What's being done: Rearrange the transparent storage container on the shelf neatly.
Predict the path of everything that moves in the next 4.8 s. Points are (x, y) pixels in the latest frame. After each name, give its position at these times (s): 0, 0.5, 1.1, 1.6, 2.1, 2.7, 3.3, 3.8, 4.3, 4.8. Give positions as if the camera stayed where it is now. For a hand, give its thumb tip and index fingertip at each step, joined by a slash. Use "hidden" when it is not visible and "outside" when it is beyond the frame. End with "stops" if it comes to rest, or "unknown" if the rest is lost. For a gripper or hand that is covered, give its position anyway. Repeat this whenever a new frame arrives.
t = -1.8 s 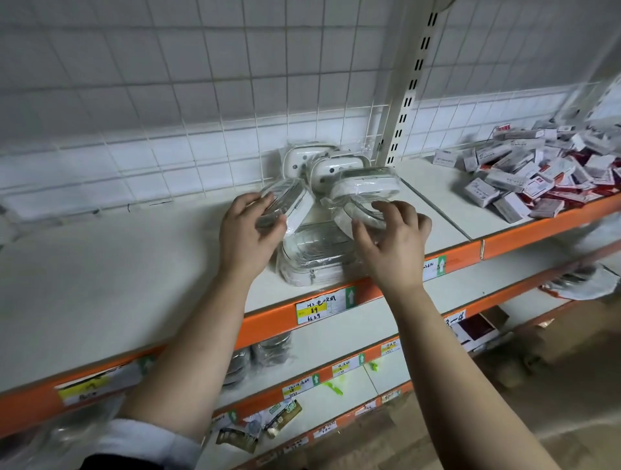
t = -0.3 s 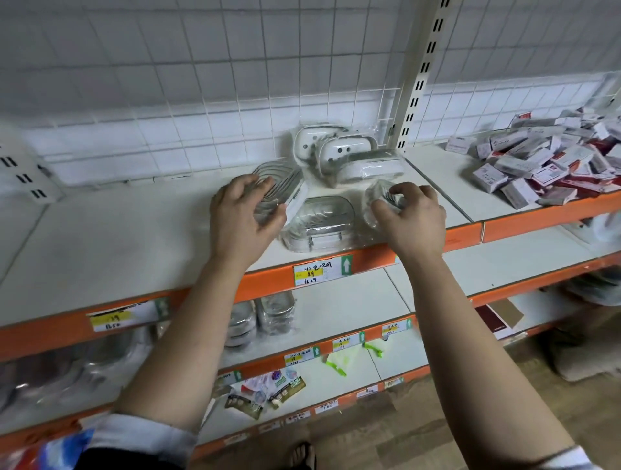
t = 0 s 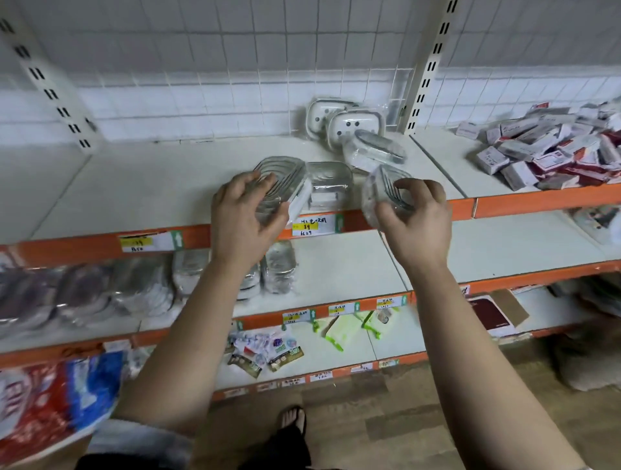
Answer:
transparent storage container: (281, 188) (264, 320) (242, 300) (238, 255) stops
transparent storage container: (388, 196) (345, 311) (297, 306) (291, 285) (285, 268) (274, 254) (283, 256) stops
transparent storage container: (328, 184) (328, 184) (328, 184) (328, 184) (328, 184) (328, 184) (328, 184) (328, 184) (325, 183) (287, 159)
transparent storage container: (375, 152) (375, 152) (375, 152) (375, 152) (375, 152) (375, 152) (375, 152) (375, 152) (378, 161) (369, 168)
left hand: (283, 205)/(273, 184) (270, 346)/(254, 315) (253, 315)/(237, 300) (253, 267)/(237, 251) (263, 312)/(261, 312) (256, 329)/(254, 334) (276, 312)/(273, 312) (303, 223)/(300, 214) (313, 199)/(320, 170) (292, 176)/(278, 158)
right hand: (383, 201)/(393, 185) (344, 328)/(345, 300) (294, 323)/(303, 308) (289, 300)/(298, 289) (281, 284)/(291, 273) (275, 274)/(282, 260) (321, 294)/(314, 282) (368, 232)/(365, 221) (391, 165)/(382, 159) (372, 161)/(369, 157)

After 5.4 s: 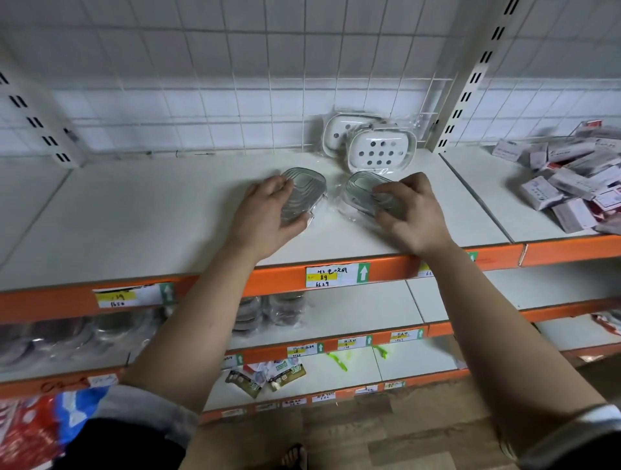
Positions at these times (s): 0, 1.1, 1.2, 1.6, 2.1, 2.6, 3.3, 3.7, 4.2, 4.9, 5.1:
transparent storage container: (301, 193) (360, 397) (359, 382) (334, 333) (329, 300) (331, 316) stops
transparent storage container: (369, 197) (437, 368) (427, 363) (402, 347) (389, 342) (380, 342) (327, 296) (334, 302) stops
left hand: (305, 214)/(286, 184) (359, 403)/(328, 377) (361, 391)/(333, 371) (345, 344)/(334, 334) (341, 320)/(331, 298) (306, 349)/(299, 340) (297, 364)/(292, 344) (302, 365)/(294, 341) (343, 381)/(335, 368) (330, 218)/(320, 212) (330, 189)/(317, 186)
right hand: (376, 214)/(376, 194) (435, 390)/(441, 368) (423, 381)/(432, 362) (397, 358)/(406, 347) (387, 354)/(393, 343) (377, 364)/(382, 343) (323, 303)/(328, 291) (339, 327)/(342, 308) (386, 355)/(385, 331) (398, 204)/(396, 192) (391, 159)/(392, 142)

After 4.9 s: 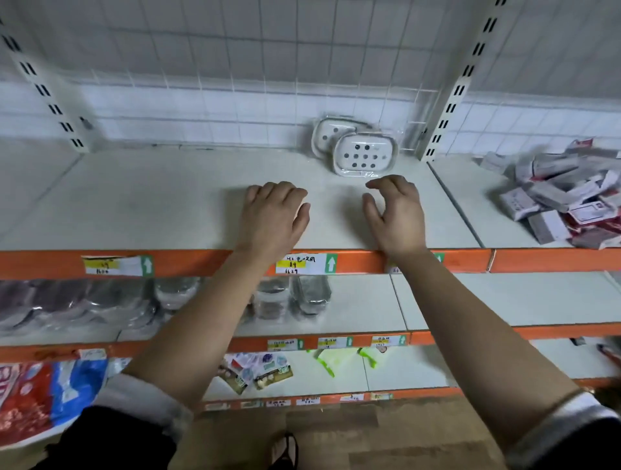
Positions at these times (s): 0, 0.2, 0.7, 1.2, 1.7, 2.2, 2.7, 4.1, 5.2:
transparent storage container: (365, 154) (365, 154) (358, 162) (379, 183) (381, 186) (389, 181) (390, 181) (381, 191) (382, 337)
transparent storage container: (336, 136) (336, 136) (336, 136) (336, 136) (336, 136) (336, 136) (344, 136) (309, 174) (324, 340)
left hand: (301, 205)/(296, 200) (305, 180)/(299, 178) (298, 174)/(295, 182) (296, 174)/(295, 183) (296, 175)/(294, 183) (307, 162)/(307, 169) (330, 117)/(325, 105) (307, 196)/(309, 177) (333, 356)/(313, 343)
right hand: (369, 198)/(370, 188) (368, 157)/(371, 142) (367, 138)/(375, 141) (381, 153)/(394, 156) (400, 161)/(397, 159) (374, 190)/(378, 183) (384, 180)/(391, 176) (374, 195)/(381, 184) (377, 363)/(393, 349)

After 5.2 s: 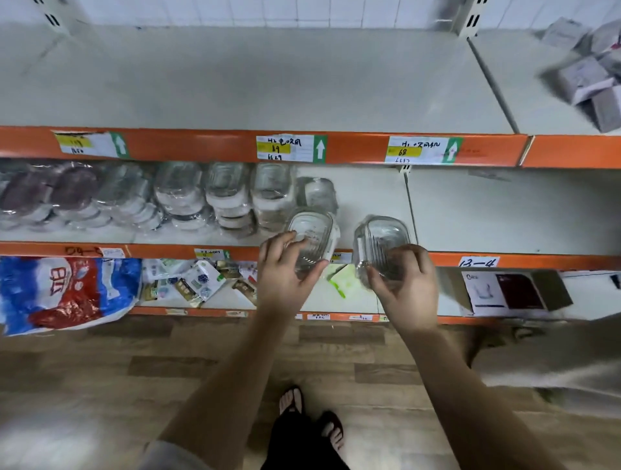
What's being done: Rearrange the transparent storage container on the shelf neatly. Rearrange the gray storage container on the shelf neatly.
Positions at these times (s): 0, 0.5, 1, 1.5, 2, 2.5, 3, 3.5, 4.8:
transparent storage container: (382, 249) (372, 252) (366, 254) (366, 216) (318, 172) (321, 183) (321, 183) (321, 183) hidden
transparent storage container: (310, 238) (320, 190) (319, 189) (304, 211) (304, 211) (304, 211) (304, 211) hidden hidden
left hand: (322, 258)/(303, 245) (339, 205)/(319, 200) (339, 201)/(319, 194) (320, 211)/(315, 205) (289, 234)/(283, 234) (274, 253)/(269, 255) (138, 309)/(140, 295) outside outside
right hand: (369, 269)/(388, 257) (361, 260)/(375, 254) (355, 262)/(368, 256) (351, 232)/(365, 227) (303, 189)/(318, 185) (316, 222)/(323, 211) (209, 278)/(211, 261) outside outside

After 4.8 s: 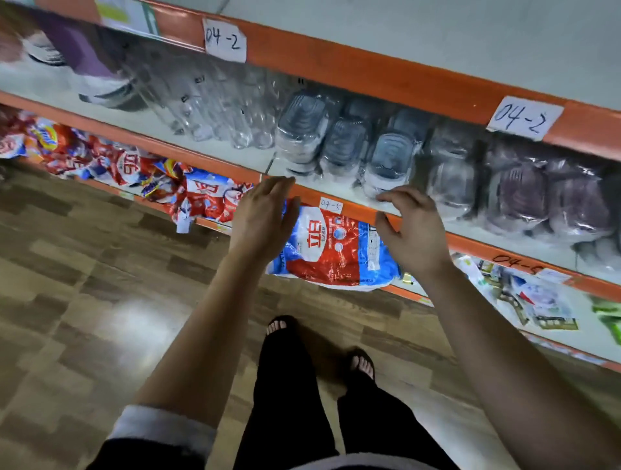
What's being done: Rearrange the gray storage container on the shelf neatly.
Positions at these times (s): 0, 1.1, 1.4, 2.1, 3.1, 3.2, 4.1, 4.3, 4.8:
gray storage container: (303, 121) (277, 129) (273, 135) (244, 182) outside outside outside outside outside
gray storage container: (344, 145) (342, 138) (343, 139) (323, 192) outside outside outside outside outside
left hand: (293, 199)/(289, 183) (278, 151)/(265, 124) (273, 156)/(260, 128) (238, 215)/(224, 176) outside outside outside outside outside
right hand: (379, 214)/(379, 199) (318, 147)/(341, 137) (322, 148)/(343, 134) (304, 207)/(327, 196) (368, 3)/outside outside outside outside outside

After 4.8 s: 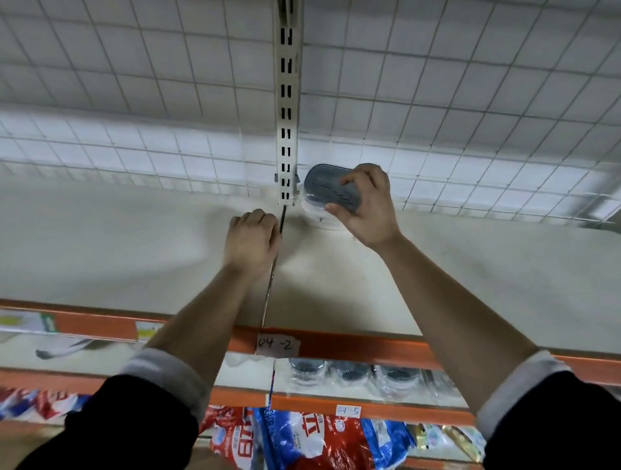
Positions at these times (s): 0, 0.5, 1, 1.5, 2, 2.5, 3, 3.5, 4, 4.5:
gray storage container: (308, 367) (308, 367) (308, 367) (308, 367) (312, 350) (312, 353) (318, 394) outside (340, 424) (317, 302)
gray storage container: (399, 376) (399, 376) (399, 376) (399, 376) (399, 376) (394, 365) (402, 380) outside (496, 465) (428, 314)
left hand: (270, 231)/(269, 233) (274, 230)/(271, 230) (300, 287)/(300, 274) (328, 433)/(325, 410) (324, 370)/(312, 345) (323, 371)/(310, 357) (327, 416)/(313, 397) outside (347, 458)/(328, 419) (307, 316)/(305, 294)
right hand: (327, 210)/(341, 189) (334, 208)/(342, 183) (382, 297)/(385, 272) (416, 438)/(408, 414) (367, 411)/(365, 395) (380, 375)/(389, 367) (392, 390)/(405, 379) outside/(448, 468) outside/(494, 447) (435, 320)/(434, 295)

